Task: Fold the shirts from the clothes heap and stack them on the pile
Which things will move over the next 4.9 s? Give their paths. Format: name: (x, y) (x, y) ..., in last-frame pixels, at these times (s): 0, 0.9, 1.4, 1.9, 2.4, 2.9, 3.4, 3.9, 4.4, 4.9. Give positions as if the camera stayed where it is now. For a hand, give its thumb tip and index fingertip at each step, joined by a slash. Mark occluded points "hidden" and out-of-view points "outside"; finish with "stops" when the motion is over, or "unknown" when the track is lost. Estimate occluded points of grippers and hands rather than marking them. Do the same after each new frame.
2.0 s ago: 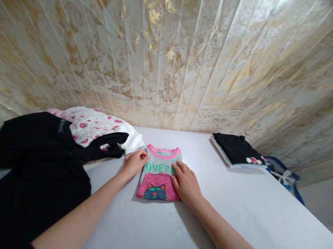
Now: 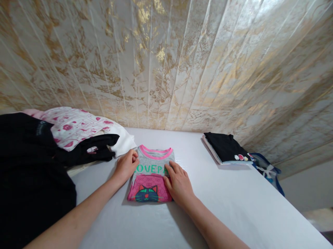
left hand: (136, 159)/(136, 158) (138, 157)/(142, 148) (143, 155)/(140, 147) (144, 156)/(144, 144) (138, 155)/(139, 149) (153, 168)/(155, 159) (166, 186)/(167, 171) (167, 187)/(169, 172) stops
right hand: (166, 177)/(165, 166) (166, 176)/(165, 166) (165, 177)/(165, 165) (166, 177)/(165, 166) (166, 177)/(165, 166) (165, 177)/(165, 166) (172, 169)/(171, 159) (170, 162)/(171, 152) (160, 163)/(157, 156) (155, 161)/(152, 153)

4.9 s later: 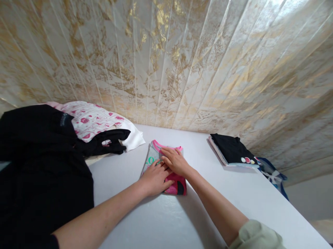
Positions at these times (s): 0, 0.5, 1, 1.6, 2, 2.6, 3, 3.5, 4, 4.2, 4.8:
left hand: (174, 182)/(176, 171) (165, 169)/(158, 155) (159, 163)/(154, 151) (159, 164)/(156, 158) (159, 167)/(156, 161) (158, 168)/(156, 161) (160, 173)/(159, 170) stops
right hand: (163, 157)/(160, 150) (163, 153)/(163, 144) (165, 152)/(165, 144) (166, 152)/(165, 145) (165, 152)/(161, 146) (159, 148)/(157, 139) (163, 146)/(160, 140) (162, 146)/(160, 143) (163, 146)/(160, 146) stops

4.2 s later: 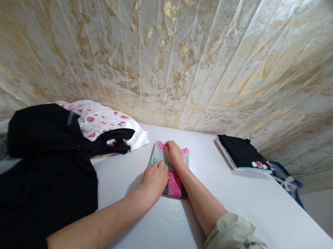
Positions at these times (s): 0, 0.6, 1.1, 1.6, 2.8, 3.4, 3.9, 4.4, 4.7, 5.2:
left hand: (166, 176)/(164, 171) (166, 176)/(164, 171) (166, 176)/(164, 170) (166, 176)/(164, 171) (181, 198)/(184, 178) (180, 195)/(184, 177) (178, 193)/(184, 177) (185, 203)/(189, 192) (188, 203)/(186, 203) (156, 158)/(153, 161)
right hand: (168, 148)/(165, 147) (167, 148)/(165, 146) (167, 148)/(164, 149) (167, 148)/(163, 149) (190, 157)/(187, 148) (191, 160)/(183, 156) (194, 167)/(184, 165) (195, 177)/(185, 177) (193, 171)/(184, 168) (190, 169)/(189, 161)

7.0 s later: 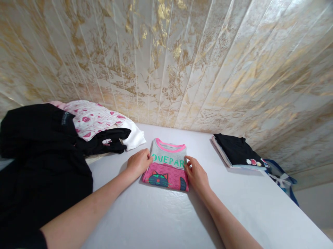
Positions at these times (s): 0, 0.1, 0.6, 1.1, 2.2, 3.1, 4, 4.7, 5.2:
grey and pink cat-print shirt: (168, 165) (169, 165) (167, 165) (167, 164) (167, 164) (168, 166) (169, 181) stops
left hand: (151, 157)/(149, 160) (152, 158)/(150, 159) (166, 170)/(158, 155) (177, 185)/(174, 164) (177, 185)/(174, 165) (163, 167)/(164, 158) (179, 188)/(177, 171) stops
right hand: (187, 166)/(185, 158) (189, 164)/(187, 157) (176, 171)/(178, 159) (178, 170)/(178, 159) (172, 174)/(172, 162) (173, 176)/(168, 168) (173, 153)/(172, 152) (168, 153)/(167, 146) (163, 148)/(167, 139)

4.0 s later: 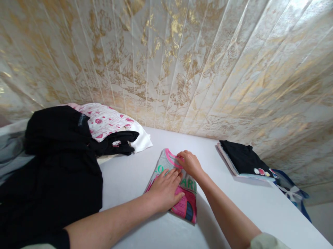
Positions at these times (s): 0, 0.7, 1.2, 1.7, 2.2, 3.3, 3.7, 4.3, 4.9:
grey and pink cat-print shirt: (174, 185) (173, 185) (174, 185) (174, 185) (173, 183) (174, 180) (173, 180) (168, 161) (166, 161)
left hand: (185, 194)/(183, 176) (185, 193)/(182, 176) (185, 194)/(181, 177) (185, 194)/(182, 176) (184, 193)/(184, 177) (190, 224)/(200, 205) (194, 220)/(197, 201) (179, 182)/(172, 177) (173, 175)/(174, 177)
right hand: (179, 158)/(177, 157) (174, 158)/(173, 151) (168, 152)/(173, 143) (168, 149)/(165, 144) (187, 154)/(185, 149) (196, 162)/(195, 163) (196, 163)/(195, 163) (195, 165)/(196, 164) (188, 171)/(184, 170)

